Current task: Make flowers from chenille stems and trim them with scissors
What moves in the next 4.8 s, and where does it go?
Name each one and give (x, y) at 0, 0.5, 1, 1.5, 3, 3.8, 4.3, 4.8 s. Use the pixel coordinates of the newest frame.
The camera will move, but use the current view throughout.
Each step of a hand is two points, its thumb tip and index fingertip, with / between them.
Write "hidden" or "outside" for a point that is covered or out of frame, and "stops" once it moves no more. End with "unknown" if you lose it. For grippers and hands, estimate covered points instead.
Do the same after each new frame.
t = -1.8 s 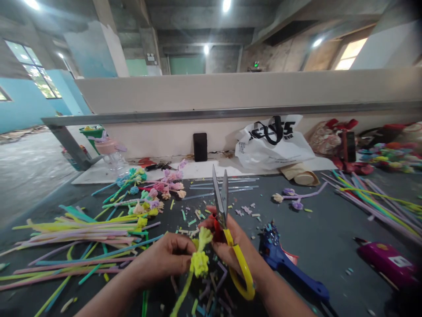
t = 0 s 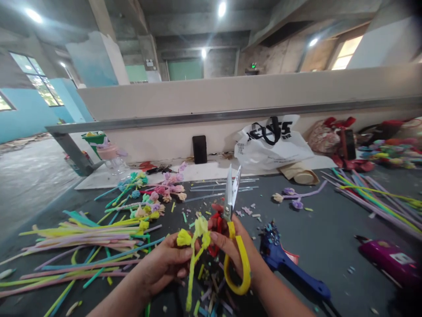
scissors with red and yellow handles: (229, 220) (225, 223) (220, 227) (230, 219) (224, 217) stops
yellow chenille flower sprig: (194, 243) (194, 254) (192, 256) (189, 249) (163, 247) (137, 171) (123, 181) (123, 181)
left hand: (194, 253)/(198, 249) (196, 250)/(196, 231) (198, 249)/(197, 230) (188, 233)/(193, 226) (174, 226)/(183, 214) (142, 171)/(141, 167) (165, 183)/(165, 181) (172, 178)/(172, 176)
right hand: (214, 233)/(216, 209) (209, 234)/(214, 211) (203, 238)/(209, 213) (215, 223)/(222, 204) (214, 224)/(211, 218) (216, 221)/(212, 212) stops

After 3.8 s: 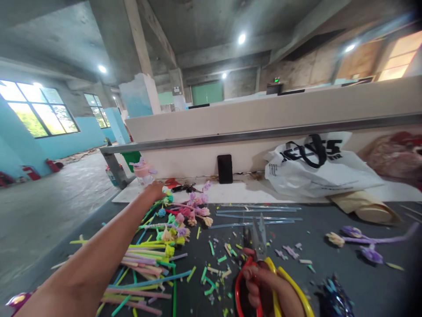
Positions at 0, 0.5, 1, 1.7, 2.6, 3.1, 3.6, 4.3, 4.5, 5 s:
scissors with red and yellow handles: (263, 258) (263, 260) (263, 258) (262, 258) (267, 270) (271, 264) (270, 276) (272, 268) stops
yellow chenille flower sprig: (165, 191) (153, 201) stops
pink, purple and blue chenille flower sprig: (196, 199) (196, 199) (198, 199) (188, 173) (224, 277) (206, 260) (235, 251) (255, 259) stops
left hand: (169, 190)/(168, 186) (190, 204)/(189, 201) (197, 199)/(196, 196) (192, 186)/(192, 187) (229, 292)/(229, 278) (215, 260)/(214, 251) (232, 244)/(232, 239) (248, 245)/(250, 244) (244, 248)/(251, 248) (246, 250)/(253, 250)
right hand: (252, 264)/(245, 249) (252, 265)/(246, 246) (251, 266)/(244, 247) (251, 270)/(244, 247) (252, 290)/(247, 256) (255, 273)/(251, 248) (262, 290)/(260, 253) (273, 286)/(267, 248) (267, 286)/(263, 249) (268, 287)/(266, 254)

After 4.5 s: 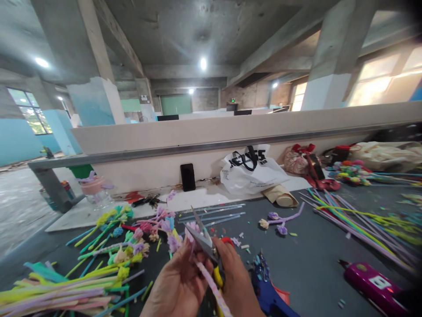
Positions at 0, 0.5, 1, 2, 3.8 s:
scissors with red and yellow handles: (212, 254) (212, 255) (219, 258) (214, 256) (226, 249)
pink, purple and blue chenille flower sprig: (191, 248) (191, 249) (186, 247) (191, 247) (189, 268)
left hand: (190, 244)/(192, 241) (191, 245)/(194, 243) (185, 241)/(189, 237) (190, 245)/(193, 242) (195, 247)/(186, 235)
right hand: (210, 273)/(207, 241) (210, 272)/(208, 245) (210, 267)/(211, 240) (213, 271)/(210, 241) (211, 258)/(210, 238)

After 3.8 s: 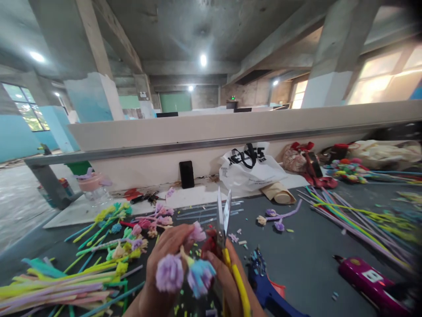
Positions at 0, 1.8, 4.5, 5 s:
scissors with red and yellow handles: (224, 244) (213, 250) hidden (218, 244)
pink, purple and blue chenille flower sprig: (187, 262) (178, 260) (197, 262) (185, 235)
left hand: (193, 242)/(183, 230) (189, 229)/(191, 228) (194, 233)/(190, 236) (182, 226)/(181, 221)
right hand: (209, 253)/(208, 233) (208, 264)/(203, 237) unknown

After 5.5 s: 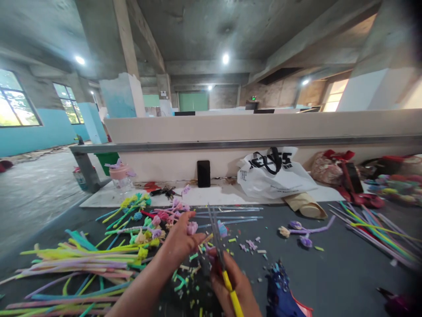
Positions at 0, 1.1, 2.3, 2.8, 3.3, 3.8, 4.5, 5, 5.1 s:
scissors with red and yellow handles: (222, 260) (223, 251) (224, 254) (233, 257) (253, 245) (260, 242) (261, 243) (258, 241) (261, 241)
pink, purple and blue chenille flower sprig: (206, 235) (210, 224) (219, 231) (216, 231) (218, 236) (228, 249) (221, 245) (224, 246) (229, 252)
left hand: (207, 237)/(197, 215) (205, 239)/(209, 227) (215, 247)/(221, 235) (216, 236)/(213, 226) (215, 237)/(209, 219) (220, 236)/(221, 247) (222, 252)/(215, 226) (225, 259)/(225, 242) (230, 281)/(232, 246)
right hand: (211, 271)/(208, 254) (231, 273)/(223, 240) (230, 278)/(224, 243) (230, 267)/(227, 240) (240, 247)/(241, 230) (244, 244)/(242, 228) (248, 252)/(247, 226) (244, 247)/(246, 229) (246, 247)/(250, 227)

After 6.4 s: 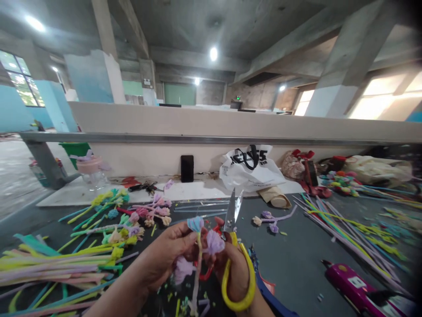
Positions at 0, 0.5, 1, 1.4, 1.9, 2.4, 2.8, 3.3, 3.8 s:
scissors with red and yellow handles: (230, 233) (229, 232) (227, 232) (231, 235) (237, 233) (216, 242) (200, 249) (203, 247) (204, 245)
pink, purple and blue chenille flower sprig: (199, 247) (196, 247) (193, 251) (205, 238) (198, 234) (181, 220) (179, 216) (188, 225) (189, 225)
left hand: (201, 235)/(209, 230) (198, 231)/(200, 235) (199, 235)/(201, 232) (203, 252)/(208, 244) (200, 241)/(199, 234) (180, 216)/(180, 218) (177, 213)/(177, 210) (190, 222)/(193, 220) (192, 224)/(196, 230)
right hand: (217, 240)/(216, 221) (217, 246)/(216, 222) (214, 250)/(216, 220) (217, 238)/(220, 220) (219, 246)/(224, 219) unknown

